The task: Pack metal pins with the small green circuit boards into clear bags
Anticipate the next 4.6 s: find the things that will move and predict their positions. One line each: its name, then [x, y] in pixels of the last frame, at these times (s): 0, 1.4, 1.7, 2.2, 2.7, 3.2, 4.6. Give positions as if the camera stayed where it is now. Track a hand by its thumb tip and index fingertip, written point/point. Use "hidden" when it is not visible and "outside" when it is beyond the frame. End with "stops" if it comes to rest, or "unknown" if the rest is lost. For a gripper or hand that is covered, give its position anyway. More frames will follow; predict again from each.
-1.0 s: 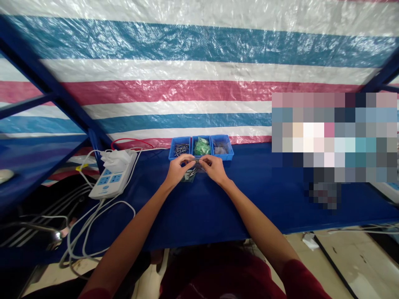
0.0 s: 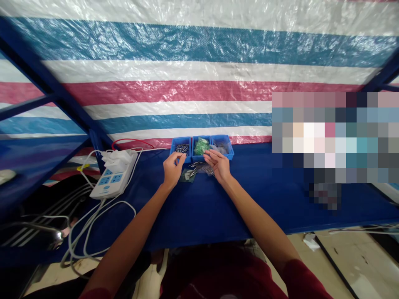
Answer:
small clear plastic bag: [212, 150] [198, 162] [198, 162] [196, 164] [196, 162] [199, 165] hidden
left hand: [185, 155]/[186, 158] [197, 163]/[197, 163] [197, 165]/[196, 166] [196, 166]/[193, 172] [195, 163]/[193, 154] [198, 165]/[196, 162] [187, 157]/[189, 163]
right hand: [210, 154]/[210, 151] [201, 160]/[200, 163] [200, 160]/[199, 164] [199, 163]/[198, 163] [201, 162]/[195, 158] [200, 162]/[198, 163] [210, 170]/[210, 170]

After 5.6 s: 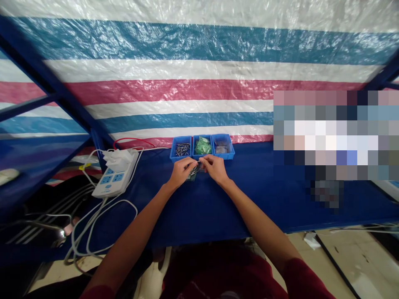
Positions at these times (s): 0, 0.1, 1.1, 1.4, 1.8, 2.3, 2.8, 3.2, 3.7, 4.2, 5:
small clear plastic bag: [199, 164] [198, 165] [200, 161] [198, 165] [199, 162] [204, 155] hidden hidden hidden hidden hidden
left hand: [198, 163]/[197, 167] [196, 161]/[195, 169] [199, 163]/[197, 158] [201, 166]/[199, 157] [194, 157]/[195, 161] [192, 153]/[193, 162] [193, 157]/[191, 164] [198, 159]/[200, 156] [197, 157]/[196, 165] [197, 162]/[196, 168] [197, 164]/[196, 171]
right hand: [199, 158]/[201, 165] [199, 159]/[199, 164] [204, 155]/[204, 162] [199, 160]/[200, 165] [202, 155]/[202, 161] [207, 150]/[205, 154] [212, 169]/[214, 169] [211, 166]/[209, 168] [202, 158]/[201, 162] [222, 139]/[220, 139] [200, 142]/[199, 144]

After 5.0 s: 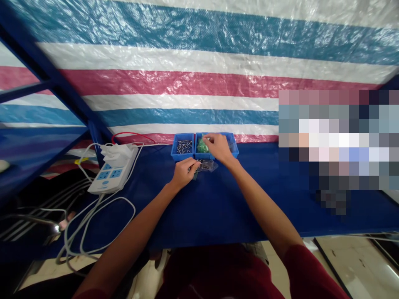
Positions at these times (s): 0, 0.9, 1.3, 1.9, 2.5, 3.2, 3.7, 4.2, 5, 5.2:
small clear plastic bag: [205, 141] [204, 160] [206, 162] [202, 162] [204, 163] [207, 159] [205, 163] [222, 153] hidden hidden
left hand: [199, 163]/[197, 170] [196, 155]/[195, 159] [202, 162]/[204, 162] [200, 162]/[200, 159] [201, 159]/[199, 158] [204, 162]/[207, 154] [201, 157]/[202, 156] [195, 154]/[197, 154] [195, 159]/[197, 159] [195, 158]/[197, 158]
right hand: [203, 140]/[201, 143] [206, 155]/[207, 166] [210, 154]/[208, 164] [205, 160]/[203, 164] [207, 159]/[206, 162] [210, 156]/[207, 157] [206, 160]/[205, 164] [221, 153]/[220, 153] [220, 151]/[220, 145] [220, 151]/[220, 146]

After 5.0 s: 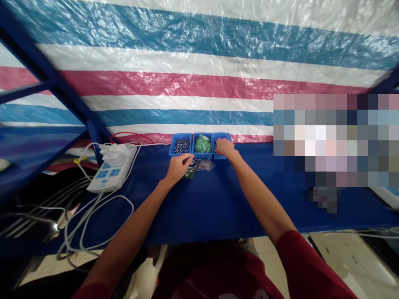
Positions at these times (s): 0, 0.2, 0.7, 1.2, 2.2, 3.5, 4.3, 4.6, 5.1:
small clear plastic bag: hidden hidden hidden hidden [203, 165] [199, 162] stops
left hand: [192, 158]/[195, 159] [192, 158]/[194, 158] [192, 158]/[194, 158] [192, 159]/[195, 158] [192, 158]/[194, 158] [197, 160]/[196, 159] [196, 159]/[193, 154] [194, 157]/[188, 153] [196, 159]/[195, 158]
right hand: [218, 151]/[217, 145] [217, 151]/[218, 146] [216, 151]/[218, 144] [219, 142]/[221, 140] [205, 165]/[205, 166] [200, 160]/[201, 161] [201, 158]/[199, 157] [196, 168]/[192, 157] [199, 157]/[198, 160]

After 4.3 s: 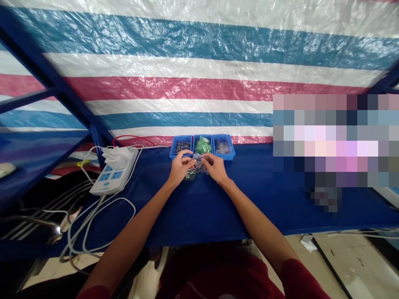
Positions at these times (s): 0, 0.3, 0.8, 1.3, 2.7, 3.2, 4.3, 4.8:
right hand: [202, 159]/[199, 158] [196, 169]/[192, 159] [200, 158]/[198, 161] [201, 158]/[199, 158] [202, 158]/[200, 156] [200, 165]/[195, 157] [201, 159]/[198, 159] [203, 162]/[197, 154]

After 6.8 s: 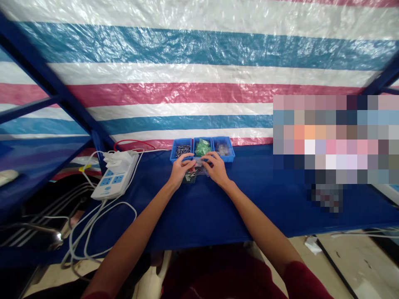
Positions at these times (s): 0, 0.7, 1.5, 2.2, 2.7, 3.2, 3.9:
small clear plastic bag: [198, 162] [198, 162] [216, 147] [222, 149] [222, 150] hidden hidden
small clear plastic bag: hidden hidden [210, 171] [210, 171] [210, 171] [209, 171] [200, 165]
right hand: [203, 162]/[199, 161] [205, 163]/[198, 156] [215, 150]/[216, 153] [226, 148]/[225, 153] [226, 147]/[223, 150] [209, 172]/[213, 168] [202, 165]/[204, 166]

